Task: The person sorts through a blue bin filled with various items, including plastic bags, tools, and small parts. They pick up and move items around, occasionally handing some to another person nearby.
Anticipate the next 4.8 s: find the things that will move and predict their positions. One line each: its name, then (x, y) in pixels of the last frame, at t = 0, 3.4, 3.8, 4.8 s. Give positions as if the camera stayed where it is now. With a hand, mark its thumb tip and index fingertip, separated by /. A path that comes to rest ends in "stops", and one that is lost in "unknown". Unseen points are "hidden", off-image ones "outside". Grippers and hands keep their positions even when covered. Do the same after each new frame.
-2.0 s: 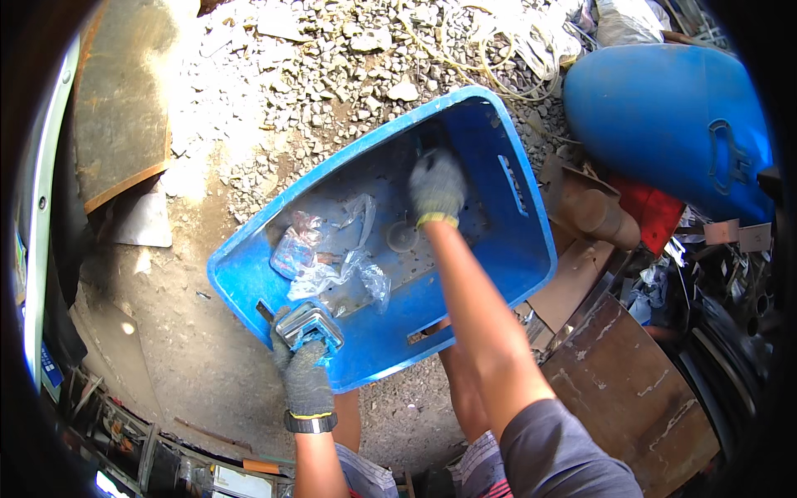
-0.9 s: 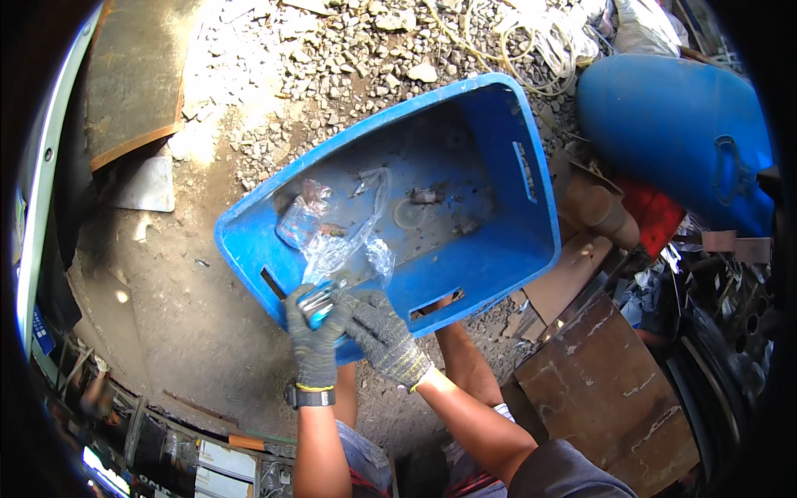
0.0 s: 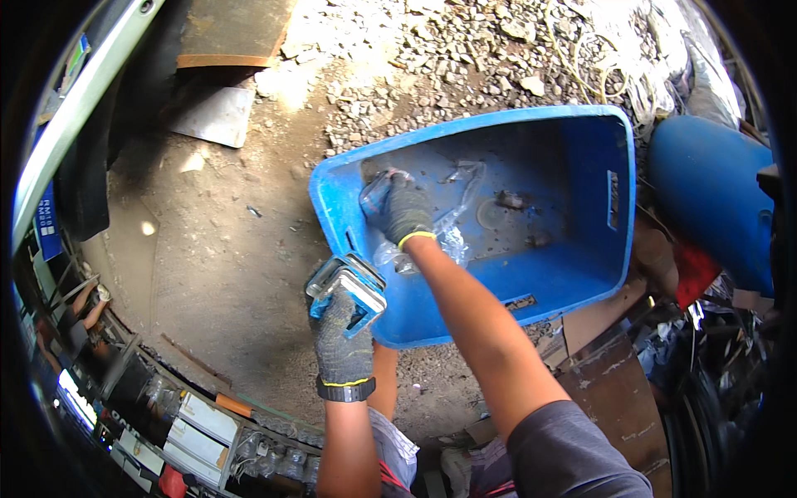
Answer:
stack of blue and silver metal brackets: (347, 289) outside outside outside
plastic bag of blue parts: (380, 195) outside outside outside
left hand: (336, 290)/(338, 269) outside outside outside
right hand: (376, 210)/(397, 167) outside outside outside

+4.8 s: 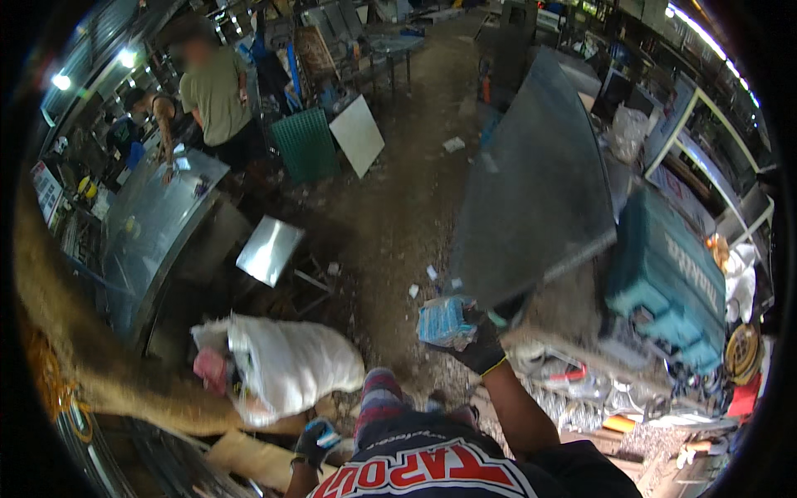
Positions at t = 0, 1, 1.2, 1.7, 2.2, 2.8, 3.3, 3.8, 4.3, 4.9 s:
stack of blue and silver metal brackets: (326, 435) (372, 132) (367, 123) (396, 75) (398, 62) (410, 38) (433, 30) (451, 24) (482, 23) (520, 35)
plastic bag of blue parts: (445, 321) (445, 85) (448, 66) (460, 61) (452, 36) (461, 21) (475, 18) (489, 15) (517, 21) (551, 34)
left hand: (327, 428)/(326, 432) (373, 129)/(374, 131) (367, 119)/(365, 123) (400, 74)/(399, 76) (405, 61)/(404, 63) (414, 37)/(412, 38) (436, 34)/(435, 34) (454, 25)/(454, 26) (485, 24)/(484, 24) (524, 36)/(523, 38)
right hand: (473, 307)/(441, 301) (458, 82)/(449, 80) (457, 64)/(451, 65) (468, 57)/(465, 61) (456, 34)/(454, 36) (464, 20)/(463, 20) (479, 18)/(476, 18) (492, 15)/(491, 15) (519, 21)/(518, 21) (553, 34)/(553, 35)

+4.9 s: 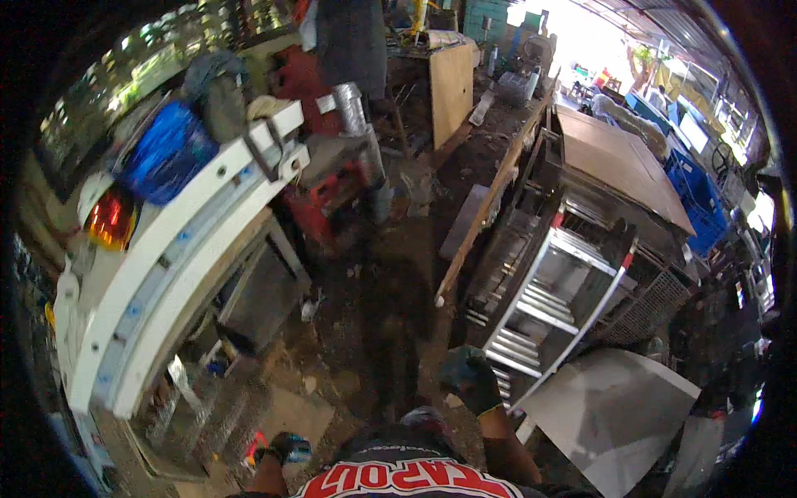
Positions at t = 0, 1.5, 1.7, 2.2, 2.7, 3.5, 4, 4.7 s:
stack of blue and silver metal brackets: (295, 449) (456, 97) (462, 83) (481, 68) (492, 62) (500, 53) (492, 45) hidden
plastic bag of blue parts: (461, 367) (479, 85) (478, 74) (492, 67) (500, 61) (506, 54) (496, 46) (483, 38)
left hand: (303, 435)/(306, 437) (456, 95)/(457, 99) (475, 84)/(476, 87) (484, 67)/(485, 71) (493, 59)/(494, 63) (503, 54)/(499, 52) (496, 45)/(491, 45) (482, 37)/(482, 39)
right hand: (473, 358)/(461, 354) (488, 84)/(483, 85) (484, 74)/(479, 76) (496, 67)/(492, 68) (504, 58)/(500, 60) (511, 52)/(504, 54) (501, 45)/(495, 47) (484, 36)/(482, 38)

